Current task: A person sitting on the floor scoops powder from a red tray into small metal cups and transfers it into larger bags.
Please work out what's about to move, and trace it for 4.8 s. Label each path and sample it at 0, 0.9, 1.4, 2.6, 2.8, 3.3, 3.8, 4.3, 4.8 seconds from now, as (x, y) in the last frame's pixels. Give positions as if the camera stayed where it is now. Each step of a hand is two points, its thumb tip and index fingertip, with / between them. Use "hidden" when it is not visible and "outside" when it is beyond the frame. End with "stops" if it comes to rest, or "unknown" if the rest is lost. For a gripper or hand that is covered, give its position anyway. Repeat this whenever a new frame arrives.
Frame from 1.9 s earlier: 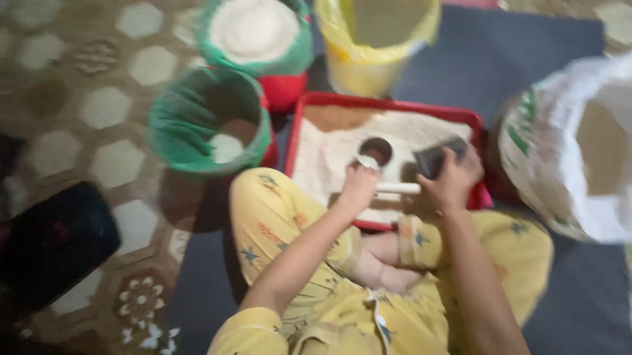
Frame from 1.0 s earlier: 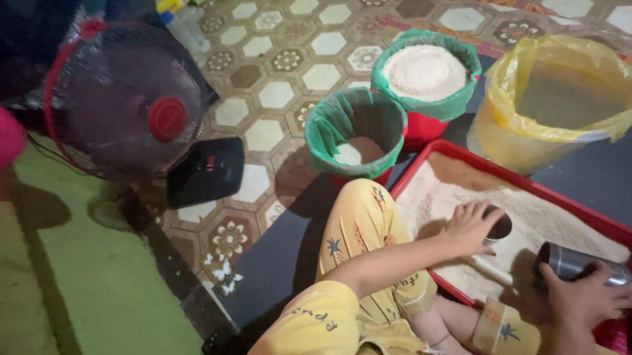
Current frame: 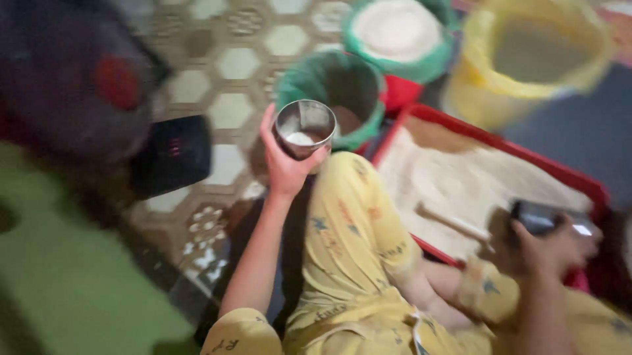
small metal cup: (304, 129) (296, 103) (393, 93) (440, 189) (441, 181) (453, 187) (460, 192) (453, 190) (453, 190)
large dark metal cup: (549, 221) (544, 213) (535, 224) (504, 205) (507, 205) (525, 205) (536, 201) (511, 177) (531, 186)
left hand: (326, 151)/(272, 108) (312, 107)/(314, 88) (393, 122)/(406, 54) (456, 192)/(450, 190) (450, 181)/(442, 175) (461, 204)/(460, 203) (471, 201)/(474, 185) (426, 170)/(425, 162) (426, 224)/(435, 209)
right hand: (516, 224)/(561, 215) (516, 218)/(559, 210) (502, 226)/(545, 217) (477, 208)/(522, 205) (492, 207)/(532, 212) (537, 210)/(560, 226) (514, 203)/(569, 207) (478, 200)/(523, 177) (489, 203)/(541, 188)

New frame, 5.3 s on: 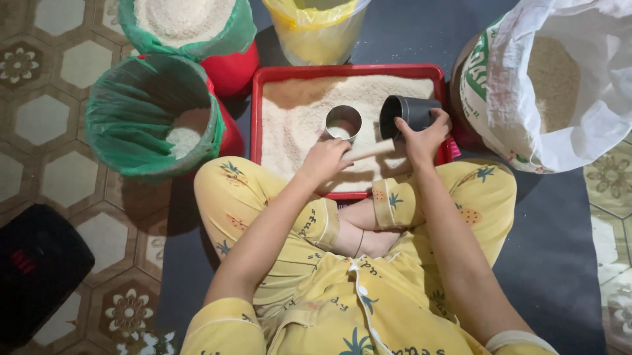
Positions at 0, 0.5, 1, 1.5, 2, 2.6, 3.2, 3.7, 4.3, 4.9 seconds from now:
small metal cup: (343, 124) (343, 124) (343, 124) (353, 125) (301, 121) (141, 167) (133, 134) (283, 93) (335, 128) (335, 128)
large dark metal cup: (410, 116) (413, 119) (413, 118) (419, 124) (414, 120) (414, 114) (409, 137) (413, 132) (408, 128) (414, 130)
white leveling stick: (365, 152) (348, 99) (358, 109) (355, 171) stops
red bucket with green liner, nearly empty: (158, 115) (158, 115) (158, 115) (158, 115) (158, 115) (158, 115) (158, 115) (158, 115) (158, 115) (193, 118)
left hand: (349, 163)/(348, 150) (333, 113)/(334, 101) (346, 115)/(347, 105) (366, 145)/(353, 104) (311, 141)/(267, 101) (164, 174)/(97, 140) (171, 118)/(170, 95) (292, 111)/(284, 50) (274, 75)/(248, 53) (255, 117)/(247, 120)
right hand: (393, 122)/(433, 109) (393, 123)/(432, 110) (394, 123)/(431, 109) (400, 128)/(438, 113) (405, 120)/(439, 111) (408, 113)/(441, 103) (394, 144)/(424, 125) (393, 144)/(426, 124) (388, 140)/(421, 119) (397, 139)/(430, 120)

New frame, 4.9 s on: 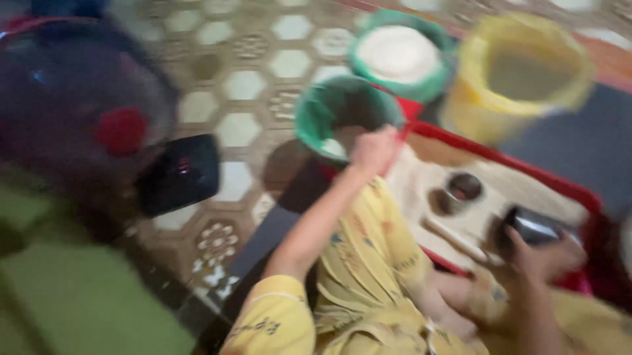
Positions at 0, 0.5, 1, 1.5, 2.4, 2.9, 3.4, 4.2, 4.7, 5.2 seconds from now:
small metal cup: (460, 192) (460, 192) (460, 192) (460, 192) (455, 199) (456, 178) (463, 192) (458, 191) stops
large dark metal cup: (538, 231) (542, 220) (539, 224) (530, 215) (525, 218) (513, 211) (519, 215) (514, 166) (530, 199) (536, 213)
red bucket with green liner, nearly empty: (351, 120) (350, 121) (354, 118) (335, 114) stops
left hand: (396, 143)/(387, 142) (391, 150)/(386, 146) (389, 154)/(381, 150) (448, 160)/(453, 149) (460, 196)/(453, 192) (452, 171)/(436, 168) (467, 207)/(463, 208) (411, 188)/(405, 177) (415, 192)/(408, 184) (417, 193)/(411, 184)
right hand: (515, 229)/(563, 230) (521, 223)/(568, 223) (512, 225)/(559, 223) (497, 218)/(548, 215) (490, 217)/(536, 215) (531, 218)/(545, 230) (534, 220)/(553, 235) (485, 194)/(518, 164) (524, 200)/(565, 210) (490, 215)/(511, 209)

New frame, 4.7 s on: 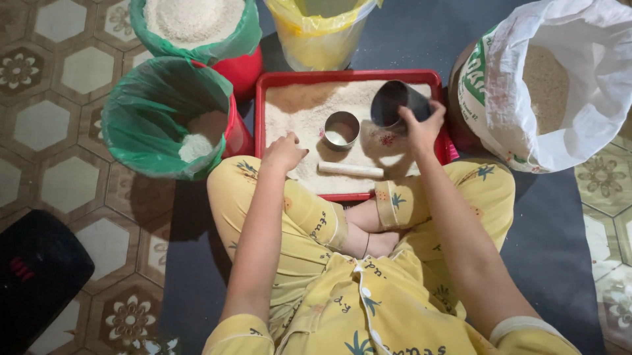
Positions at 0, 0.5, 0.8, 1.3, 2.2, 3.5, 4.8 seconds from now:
small metal cup: (341, 131) (341, 131) (341, 131) (341, 131) (337, 132) (222, 76) (336, 122)
large dark metal cup: (400, 106) (408, 117) stops
white leveling stick: (351, 170) (351, 170) (341, 167) (341, 104) (330, 168) (330, 168) hidden
left hand: (306, 151)/(296, 145) (308, 151)/(299, 144) (307, 153)/(299, 146) (308, 152)/(298, 145) (314, 152)/(308, 144) (274, 146)/(270, 137) (242, 151)/(234, 155)
right hand: (396, 108)/(428, 101) (376, 138)/(389, 124) (348, 175)/(347, 163) (349, 111)/(350, 101) (328, 149)/(349, 109) (234, 98)/(209, 53) (225, 102)/(227, 99)

